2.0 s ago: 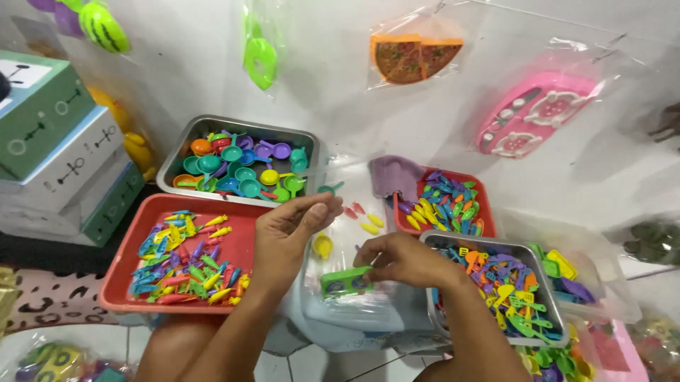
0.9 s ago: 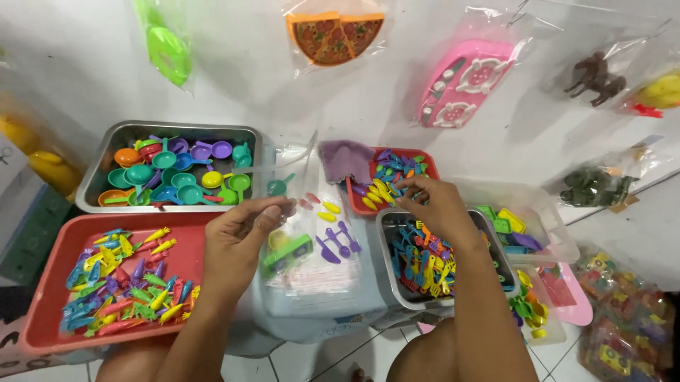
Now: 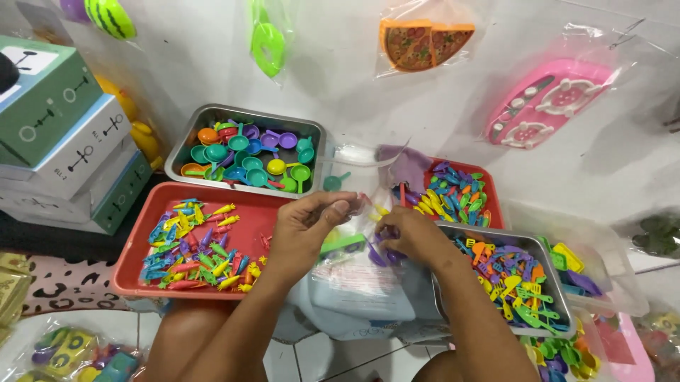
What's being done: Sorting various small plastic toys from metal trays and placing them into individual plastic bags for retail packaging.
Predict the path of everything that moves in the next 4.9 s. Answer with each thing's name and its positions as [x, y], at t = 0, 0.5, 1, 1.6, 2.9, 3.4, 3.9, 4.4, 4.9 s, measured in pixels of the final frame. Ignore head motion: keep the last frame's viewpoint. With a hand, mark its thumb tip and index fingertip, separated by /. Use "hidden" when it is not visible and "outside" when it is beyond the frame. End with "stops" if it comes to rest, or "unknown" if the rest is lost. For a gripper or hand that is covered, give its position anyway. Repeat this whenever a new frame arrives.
clear plastic bag: [353, 202] [347, 199] [340, 196] [366, 206] [374, 199] [377, 197] [380, 204] [383, 195] [384, 196]
green toy stove: [342, 245] [338, 247] [332, 244] [342, 249] [344, 262] [356, 254] [352, 252] [357, 244] [356, 256]
purple toy utensil set: [382, 253] [383, 252] [406, 241] [416, 187] [377, 203] [376, 204] [374, 206] [377, 209] [369, 214]
left hand: [345, 203]/[353, 194] [345, 204]/[351, 194] [336, 199]/[345, 187] [358, 219]/[365, 204] [355, 216]/[364, 211] [369, 240]/[369, 229] [364, 244]/[367, 231] [367, 254]/[365, 229] [366, 254]/[367, 240]
right hand: [384, 249]/[379, 234] [384, 250]/[381, 238] [416, 236]/[413, 219] [435, 202]/[446, 183] [393, 228]/[410, 137] [385, 213]/[385, 184] [391, 205]/[392, 194] [391, 205]/[394, 195] [388, 211]/[388, 197]

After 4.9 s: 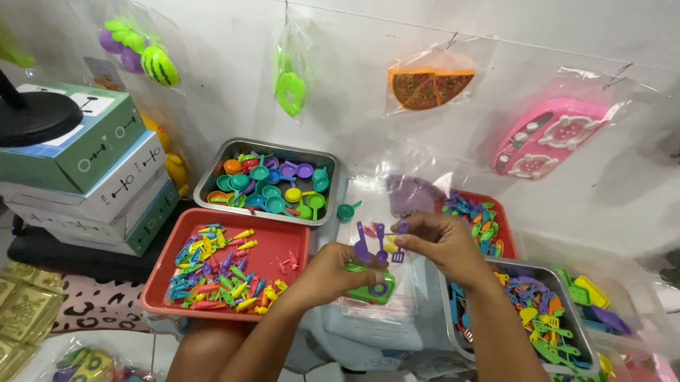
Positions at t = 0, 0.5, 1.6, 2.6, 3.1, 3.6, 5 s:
green toy stove: [370, 285] [370, 286] [379, 272] stops
purple toy utensil set: [379, 244] [377, 253] [396, 237] [394, 233] [389, 236] [390, 240] [392, 244]
right hand: [399, 242]/[399, 229] [391, 253]/[390, 235] [383, 238]/[390, 228] [401, 234]/[395, 220] [407, 231]/[408, 223] [422, 228]/[418, 217] [418, 236]/[416, 219]

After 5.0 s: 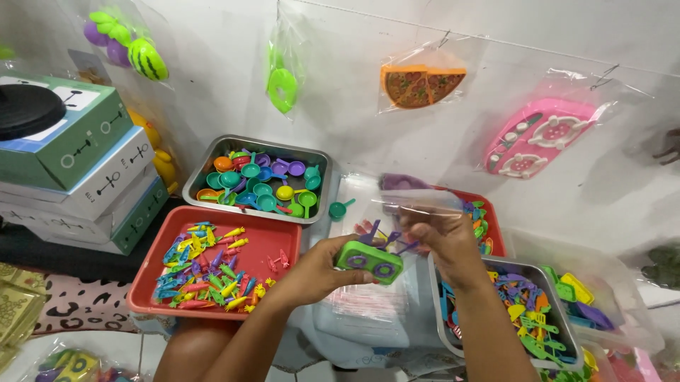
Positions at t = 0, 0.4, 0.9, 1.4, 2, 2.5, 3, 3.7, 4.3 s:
clear plastic bag: [395, 228] [395, 237] [390, 227] [382, 216] [382, 220] [396, 232] [349, 234] [328, 214] [365, 228]
green toy stove: [370, 262] [378, 263] [375, 257] [372, 252] [370, 249] [373, 264] [352, 274] [334, 251] [353, 272]
yellow toy pot: hidden hidden hidden hidden hidden hidden [341, 256] [360, 241] [431, 233]
left hand: [370, 285]/[377, 252] [375, 285]/[381, 255] [373, 275]/[379, 257] [374, 273]/[375, 247] [369, 268]/[369, 244] [367, 296]/[365, 242] [358, 226]/[364, 218] [341, 192]/[348, 185] [383, 220]/[392, 211]
right hand: [413, 229]/[410, 212] [390, 242]/[393, 236] [394, 234]/[393, 227] [400, 226]/[396, 217] [399, 229]/[398, 218] [409, 221]/[402, 203] [428, 207]/[379, 224] [360, 245]/[365, 240] [434, 222]/[421, 219]

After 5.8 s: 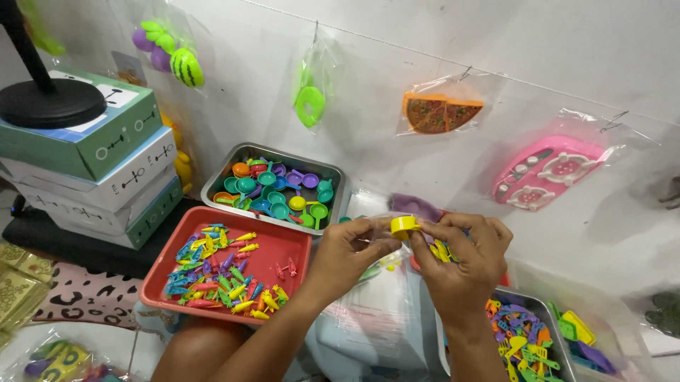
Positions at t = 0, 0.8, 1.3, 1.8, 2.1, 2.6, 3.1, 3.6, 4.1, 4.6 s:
clear plastic bag: [380, 242] [384, 240] [388, 246] [388, 244] [401, 252] [333, 202] [358, 224] [384, 220] [414, 237] [414, 241]
green toy stove: [369, 273] [366, 283] [363, 291] [364, 290] [385, 288] [331, 250] [339, 272] [351, 281] [371, 299] [371, 297]
yellow toy pot: [403, 225] [380, 228] [390, 236] [384, 241] [384, 270] [324, 223] [335, 239] [345, 252] [369, 273] [369, 275]
teal toy frying pan: [345, 221] [345, 221] [345, 221] [345, 221] [345, 221] [345, 221] [352, 222] [474, 181] [507, 205] [474, 219]
left hand: [394, 247]/[398, 223] [396, 239]/[395, 213] [396, 245]/[398, 220] [403, 271]/[391, 199] [392, 278]/[399, 246] [338, 238]/[338, 211] [346, 259]/[350, 232] [361, 269]/[367, 250] [379, 291]/[383, 273] [378, 292]/[384, 270]
right hand: [413, 235]/[422, 226] [410, 248]/[408, 235] [453, 231]/[451, 206] [409, 246]/[410, 235] [430, 231]/[432, 222] [404, 240]/[405, 229] [365, 222]/[362, 221] [499, 198]/[501, 185] [528, 210]/[538, 201] [500, 212]/[501, 204]

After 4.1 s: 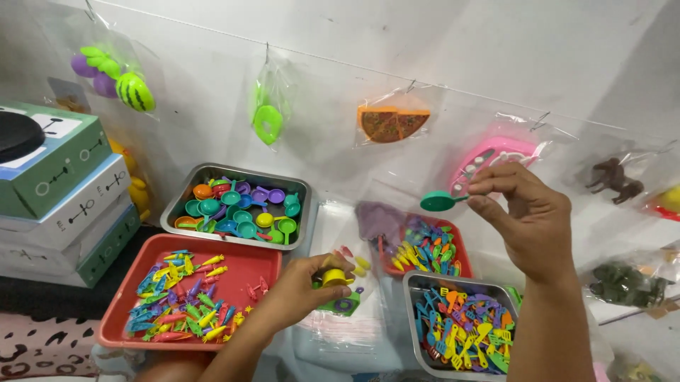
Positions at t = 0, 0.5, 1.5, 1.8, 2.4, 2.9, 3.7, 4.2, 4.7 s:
clear plastic bag: [374, 239] [374, 242] [356, 257] [286, 207] [321, 232] [343, 235] [369, 240] [362, 237] [354, 233]
green toy stove: [340, 303] [340, 301] [340, 295] [291, 246] [321, 269] [324, 285] [336, 302] [336, 302] [335, 294]
yellow toy pot: [334, 278] [336, 279] [332, 268] [268, 228] [310, 246] [318, 259] [334, 278] [333, 274] [330, 266]
teal toy frying pan: [438, 201] [415, 215] [355, 274] [299, 222] [336, 247] [338, 266] [352, 291] [350, 287] [349, 273]
pair of yellow toy corn cobs: [361, 266] [361, 266] [361, 266] [361, 266] [363, 264] [422, 223] [404, 203] [361, 257] [356, 254]
left hand: [347, 294]/[350, 277] [346, 296]/[351, 274] [346, 283]/[345, 258] [290, 234]/[281, 208] [328, 256]/[324, 230] [333, 275]/[334, 249] [342, 297]/[350, 272] [342, 291]/[349, 271] [343, 281]/[342, 258]
right hand: [470, 203]/[476, 194] [446, 207]/[446, 199] [367, 256]/[368, 222] [380, 245]/[381, 233] [374, 264]/[367, 256] [433, 224]/[428, 211] [413, 211]/[405, 200] [397, 203]/[383, 176] [361, 260]/[360, 251]

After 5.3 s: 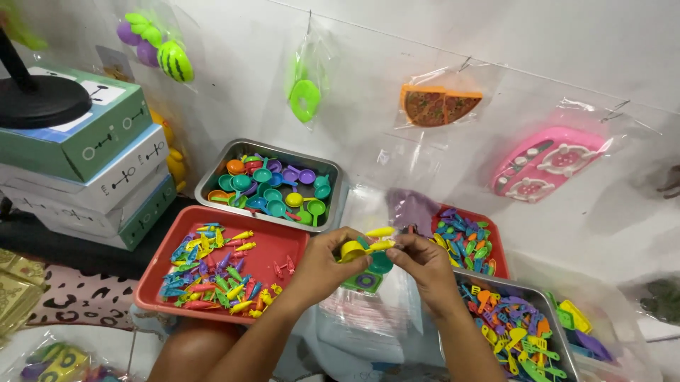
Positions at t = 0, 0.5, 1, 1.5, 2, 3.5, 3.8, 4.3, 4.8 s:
clear plastic bag: [388, 212] [381, 220] [370, 224] stops
pair of yellow toy corn cobs: [380, 239] [377, 242] [375, 240] [368, 236] [363, 237] [371, 243] [368, 241] [374, 238] [376, 238]
left hand: [371, 264]/[369, 246] [369, 264]/[372, 247] [367, 260]/[364, 248] [364, 260]/[367, 251] [365, 258]/[364, 246] [369, 236]/[381, 228] [363, 235]/[363, 226] [374, 255]/[360, 224] [357, 230]/[360, 225]
right hand: [391, 254]/[392, 244] [391, 252]/[386, 247] [383, 254]/[381, 247] [382, 247]/[375, 247] [377, 253]/[375, 246] [376, 252]/[381, 252] [374, 255]/[375, 248] [377, 254]/[380, 243] [380, 255]/[384, 234]

